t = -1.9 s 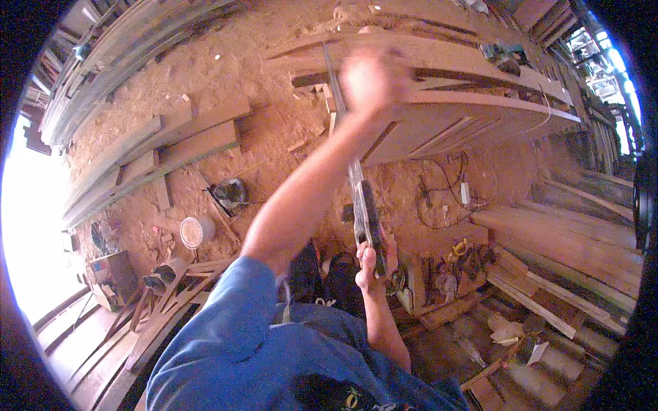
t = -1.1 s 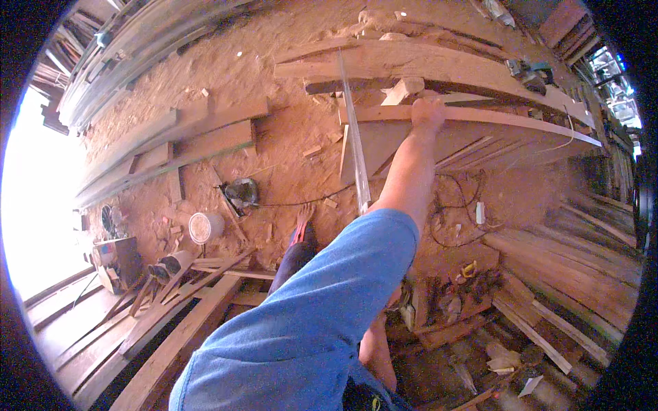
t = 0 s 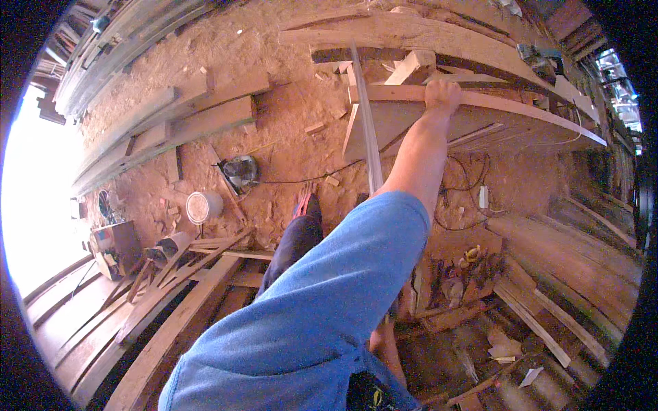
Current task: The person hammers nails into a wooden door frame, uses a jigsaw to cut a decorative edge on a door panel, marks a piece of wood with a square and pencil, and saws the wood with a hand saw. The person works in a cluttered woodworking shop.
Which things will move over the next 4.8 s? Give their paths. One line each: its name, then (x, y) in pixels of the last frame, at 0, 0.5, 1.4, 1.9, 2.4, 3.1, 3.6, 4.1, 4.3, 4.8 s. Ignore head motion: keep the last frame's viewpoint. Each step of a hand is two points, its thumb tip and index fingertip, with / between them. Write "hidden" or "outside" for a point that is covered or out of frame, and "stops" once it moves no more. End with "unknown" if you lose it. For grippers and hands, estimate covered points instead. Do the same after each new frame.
hand saw with dark handle: (372, 154) (373, 148) (374, 154) (372, 168) (371, 153) (369, 163) (368, 155) (368, 144) (368, 148) (369, 165)
left hand: (454, 93)/(452, 93) (457, 87)/(454, 86) (457, 89)/(455, 89) (455, 91)/(452, 95) (459, 89)/(456, 92) (454, 89)/(451, 91) (451, 78)/(450, 77) (454, 80)/(452, 81) (455, 89)/(453, 88) (458, 89)/(453, 88)
right hand: (384, 297)/(386, 277) (382, 300)/(389, 279) (389, 308)/(393, 289) (388, 305)/(391, 286) (387, 313)/(390, 293) (383, 318)/(387, 298) (382, 311)/(387, 291) (384, 298)/(388, 278) (382, 305)/(387, 285) (381, 322)/(387, 301)

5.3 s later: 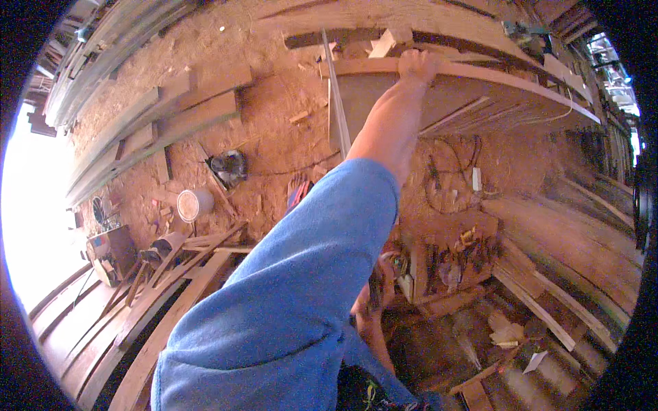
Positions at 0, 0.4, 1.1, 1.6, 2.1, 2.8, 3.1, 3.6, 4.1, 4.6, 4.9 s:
hand saw with dark handle: (342, 128) (344, 135) (347, 144) (340, 139) (360, 269) (347, 269) (345, 266) (341, 146) (342, 142) (358, 269) (378, 275)
paneled wooden door: (447, 103) (449, 108) (455, 114) (449, 108) (450, 112) (456, 114) (446, 112) (446, 116) (448, 116) (455, 110) (465, 114)
left hand: (430, 61)/(429, 62) (432, 70)/(430, 73) (438, 71)/(433, 73) (433, 74)/(428, 75) (432, 74)/(427, 74) (422, 74)/(416, 70) (419, 70)/(416, 65) (428, 74)/(425, 73) (432, 78)/(430, 79) (420, 85)/(413, 74) (422, 89)/(415, 67)
right hand: (371, 301)/(376, 279) (371, 289)/(376, 269) (372, 298)/(362, 283) (379, 298)/(364, 283) (359, 291)/(360, 271) (352, 303)/(353, 280) (360, 297)/(358, 276) (373, 313)/(373, 297) (365, 295)/(372, 279) (360, 312)/(374, 298) (369, 321)/(381, 309)

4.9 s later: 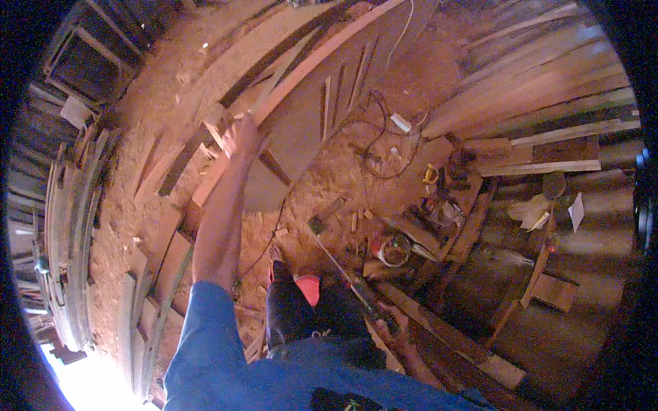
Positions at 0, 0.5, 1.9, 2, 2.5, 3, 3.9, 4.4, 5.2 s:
hand saw with dark handle: (355, 286) (360, 272) (365, 320) (373, 327) (373, 315) (388, 245) (466, 160) (472, 202) (447, 193)
paneled wooden door: (314, 111) (306, 118) (279, 107) (271, 112) (279, 112) (307, 100) (338, 80) (348, 81) (313, 102)
left hand: (266, 130)/(248, 120) (266, 131)/(245, 120) (283, 141)/(275, 130) (279, 137)/(270, 127) (285, 138)/(273, 125) (264, 155)/(255, 139) (248, 154)/(228, 144) (238, 148)/(216, 136) (224, 152)/(205, 139)
right hand: (375, 323)/(380, 307) (376, 313)/(381, 299) (408, 329)/(407, 328) (410, 330)/(409, 330) (413, 320)/(408, 320) (423, 295)/(413, 298) (449, 242)/(441, 249) (407, 245)/(408, 254) (402, 225)/(409, 232)

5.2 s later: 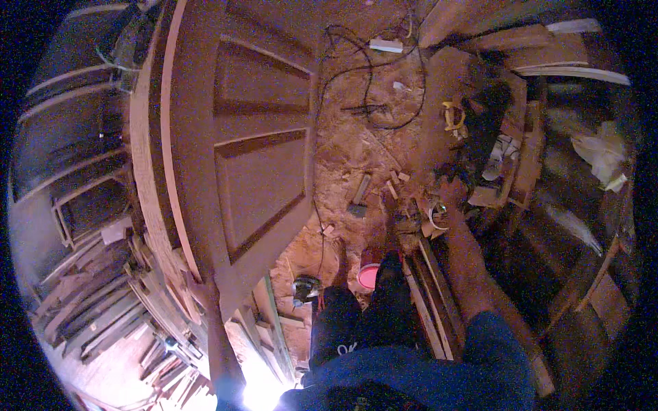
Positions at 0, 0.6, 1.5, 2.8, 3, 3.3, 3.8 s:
paneled wooden door: (252, 128) (244, 126) (239, 120) (235, 122) (234, 119) (250, 123) (255, 124)
small piece of sandpaper: hidden (452, 178) (284, 183) (294, 183) (268, 187) (314, 240) (332, 267)
left hand: (210, 266)/(192, 265) (210, 267)/(188, 266) (210, 276)/(187, 279) (215, 276)/(196, 275) (215, 272)/(187, 270) (218, 262)/(197, 263) (218, 256)/(193, 254)
right hand: (443, 177)/(455, 178) (448, 174)/(460, 175) (289, 177)/(295, 175) (265, 170)/(274, 159) (249, 193)/(255, 184) (306, 236)/(308, 234) (323, 262)/(325, 261)

